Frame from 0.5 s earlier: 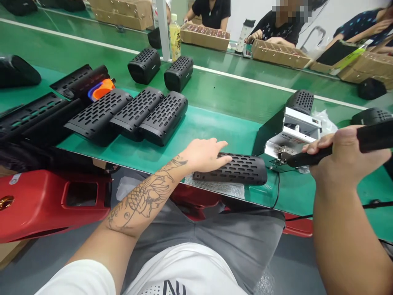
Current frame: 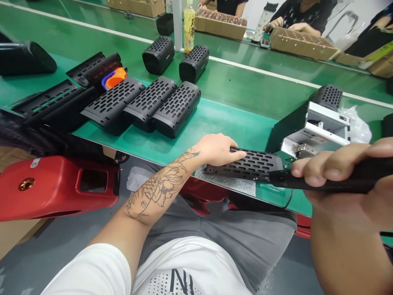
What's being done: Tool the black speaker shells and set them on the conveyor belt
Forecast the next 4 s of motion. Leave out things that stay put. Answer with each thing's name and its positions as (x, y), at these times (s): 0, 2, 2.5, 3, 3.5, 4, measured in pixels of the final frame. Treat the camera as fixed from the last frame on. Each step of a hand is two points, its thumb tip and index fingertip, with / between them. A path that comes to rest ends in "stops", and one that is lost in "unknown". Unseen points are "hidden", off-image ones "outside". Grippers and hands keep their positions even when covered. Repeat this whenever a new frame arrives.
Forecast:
black slotted speaker shell: (244, 166) (245, 165) (241, 166) (231, 166) stops
left hand: (247, 153)/(236, 152) (238, 166)/(240, 159) (224, 160)/(228, 150) stops

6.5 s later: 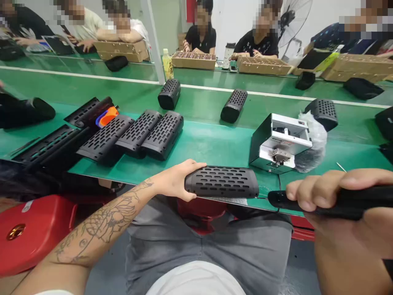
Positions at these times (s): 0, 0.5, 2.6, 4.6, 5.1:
black electric screwdriver: (338, 202) (293, 186) hidden hidden (211, 180)
left hand: (194, 196)/(207, 165) (194, 197)/(208, 165) (209, 198)/(202, 160) (214, 197)/(206, 162) (215, 199)/(207, 162)
right hand: (387, 212)/(347, 190) (297, 189)/(294, 180) unknown

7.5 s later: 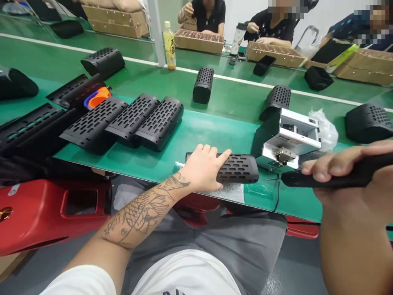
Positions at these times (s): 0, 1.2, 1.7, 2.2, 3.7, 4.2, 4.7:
black electric screwdriver: (344, 175) (308, 168) (332, 146) hidden (293, 170) (337, 150) hidden
left hand: (220, 185)/(228, 151) (223, 184)/(228, 150) (237, 180)/(229, 152) (230, 172)/(222, 156) stops
right hand: outside/(364, 153) (305, 170)/(299, 163) (332, 128)/(331, 136) unknown

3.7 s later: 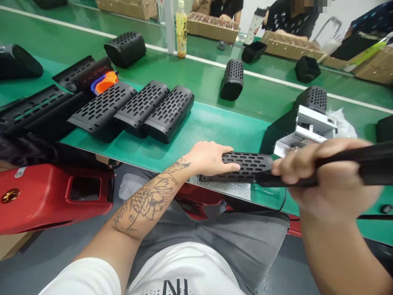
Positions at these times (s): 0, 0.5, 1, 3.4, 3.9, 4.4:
black electric screwdriver: (332, 169) (366, 153) hidden hidden hidden hidden
black slotted speaker shell: (236, 167) (240, 167) (233, 168) (228, 76) stops
black slotted speaker shell: (232, 79) (232, 79) (232, 79) (232, 79) (283, 70) (242, 175)
left hand: (241, 166)/(232, 150) (243, 165)/(233, 150) (245, 166)/(235, 152) (266, 91)/(249, 72) (239, 112)/(222, 92) (198, 183)/(207, 152)
right hand: (308, 173)/(306, 166) (365, 132)/(364, 141) unknown

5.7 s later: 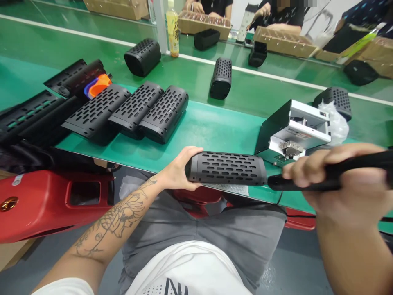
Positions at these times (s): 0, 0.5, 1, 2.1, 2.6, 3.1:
black electric screwdriver: (338, 175) (353, 140) hidden (304, 171) hidden hidden
black slotted speaker shell: (227, 169) (235, 166) (232, 167) (233, 168) (238, 166) (233, 167)
left hand: (199, 183)/(205, 149) (206, 183)/(211, 147) (210, 186)/(211, 148) (211, 184)/(212, 149) (215, 185)/(215, 150) (218, 187)/(216, 150)
right hand: (345, 180)/(325, 169) (360, 118)/(355, 127) unknown

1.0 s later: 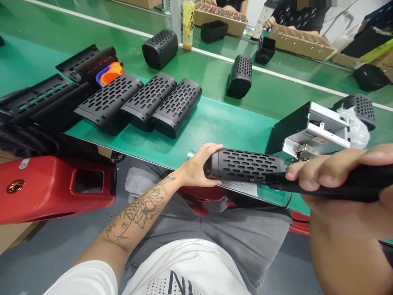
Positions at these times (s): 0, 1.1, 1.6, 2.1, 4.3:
black electric screwdriver: hidden (336, 175) hidden hidden (378, 186)
left hand: (219, 184)/(224, 146) (220, 183)/(225, 147) (224, 184)/(228, 148) (227, 186)/(229, 149) (243, 181)/(250, 147)

